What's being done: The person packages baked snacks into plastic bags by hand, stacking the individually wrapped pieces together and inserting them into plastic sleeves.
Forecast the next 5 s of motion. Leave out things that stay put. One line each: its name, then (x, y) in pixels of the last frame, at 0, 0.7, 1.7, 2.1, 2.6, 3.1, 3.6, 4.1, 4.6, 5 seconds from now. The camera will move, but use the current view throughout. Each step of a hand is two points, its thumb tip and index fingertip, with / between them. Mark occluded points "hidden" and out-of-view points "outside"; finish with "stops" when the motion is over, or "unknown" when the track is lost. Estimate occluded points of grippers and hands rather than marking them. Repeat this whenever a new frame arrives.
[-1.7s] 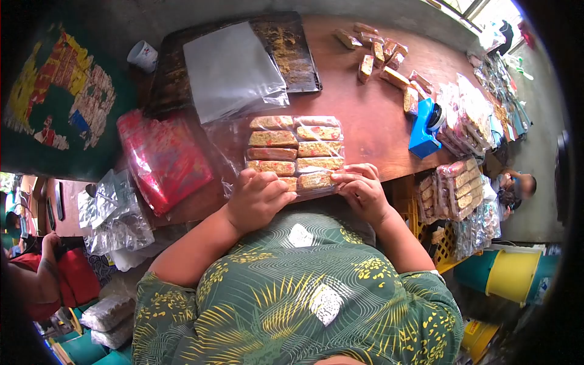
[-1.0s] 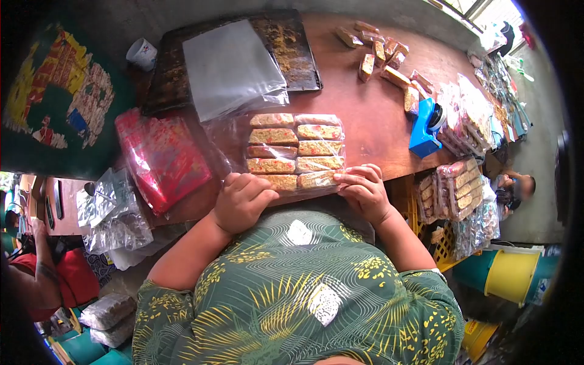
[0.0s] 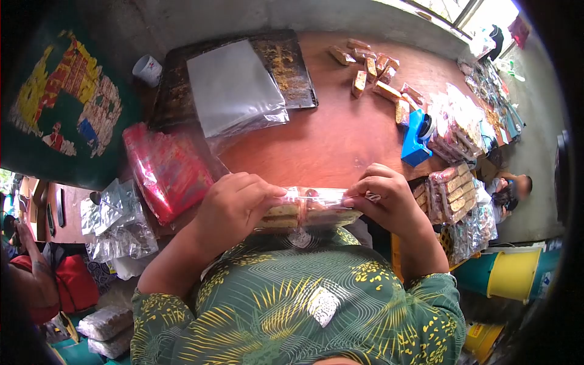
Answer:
clear plastic bag of baked snack bars: (306, 209) (301, 154) (289, 177) (290, 178) (292, 177) stops
left hand: (275, 200)/(278, 192) (271, 166)/(271, 166) (247, 200)/(247, 174) (250, 219)/(246, 186) (247, 219)/(247, 212) (253, 187)/(252, 179) (253, 189)/(252, 171) (249, 230)/(251, 224) (263, 223)/(268, 220) (265, 227)/(269, 225)
right hand: (351, 202)/(352, 193) (350, 169)/(356, 164) (261, 203)/(259, 163) (263, 201)/(259, 163) unknown

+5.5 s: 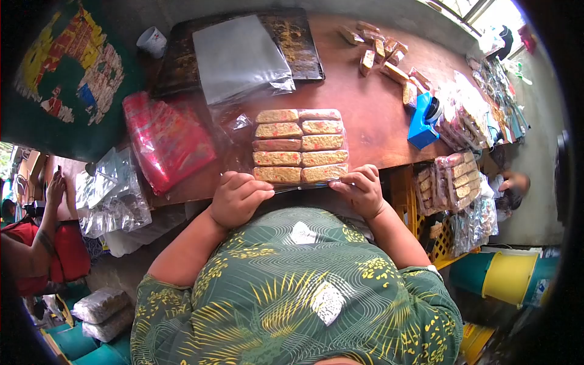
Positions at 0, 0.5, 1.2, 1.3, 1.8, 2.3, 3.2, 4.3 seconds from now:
clear plastic bag of baked snack bars: (300, 148) (300, 148) (300, 149) (300, 148) (300, 148) (299, 145) (296, 140) (299, 132)
left hand: (265, 195)/(270, 195) (259, 194)/(267, 187) (258, 199)/(261, 197) (260, 198)/(263, 198) (261, 197)/(263, 197) (256, 191)/(258, 193) (257, 174)/(258, 166) (281, 173)/(308, 167)
right hand: (337, 188)/(332, 186) (338, 187)/(335, 185) (336, 186)/(335, 184) (336, 186)/(336, 184) (339, 187)/(336, 186) (337, 179)/(338, 176) (335, 166)/(339, 163) (378, 143)/(386, 140)

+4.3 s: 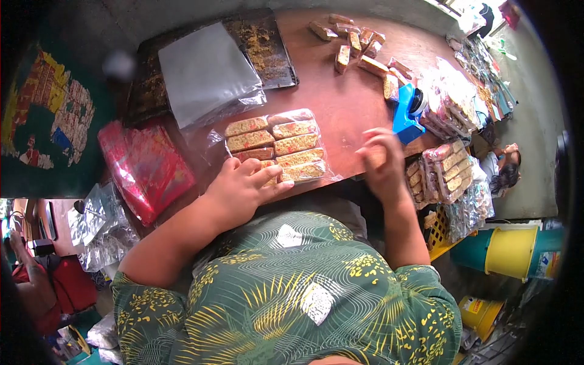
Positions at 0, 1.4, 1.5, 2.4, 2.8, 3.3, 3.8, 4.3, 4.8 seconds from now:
left hand: (262, 193)/(288, 183) (261, 194)/(287, 183) (261, 194)/(286, 184) (260, 192)/(285, 180) (249, 206)/(243, 200) (245, 201)/(236, 202) (244, 200)/(234, 202) stops
right hand: (360, 149)/(369, 146) (416, 144)/(420, 145) (397, 150)/(403, 149) (306, 160)/(311, 146) (308, 180)/(300, 162) (421, 120)/(423, 120) (427, 124)/(422, 121) (412, 139)/(411, 140) (254, 204)/(255, 193)

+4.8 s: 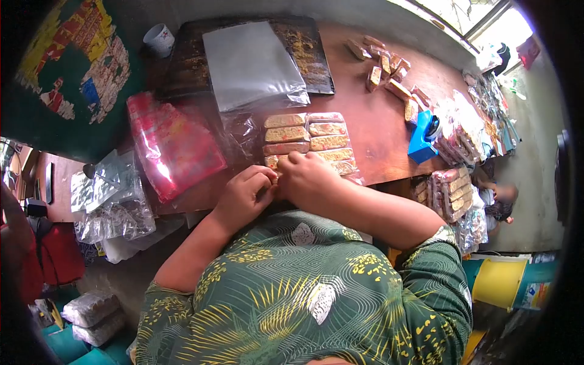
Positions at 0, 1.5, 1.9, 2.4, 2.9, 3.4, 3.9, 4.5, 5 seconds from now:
left hand: (274, 188)/(267, 189) (329, 186)/(321, 169) (337, 175)/(331, 168) stops
right hand: (285, 195)/(286, 186) (349, 183)/(353, 181) (394, 163)/(400, 158) (435, 140)/(427, 142) (423, 154)/(424, 156) (359, 185)/(362, 181) (347, 192)/(351, 187) (365, 172)/(369, 172) (350, 179)/(354, 177)

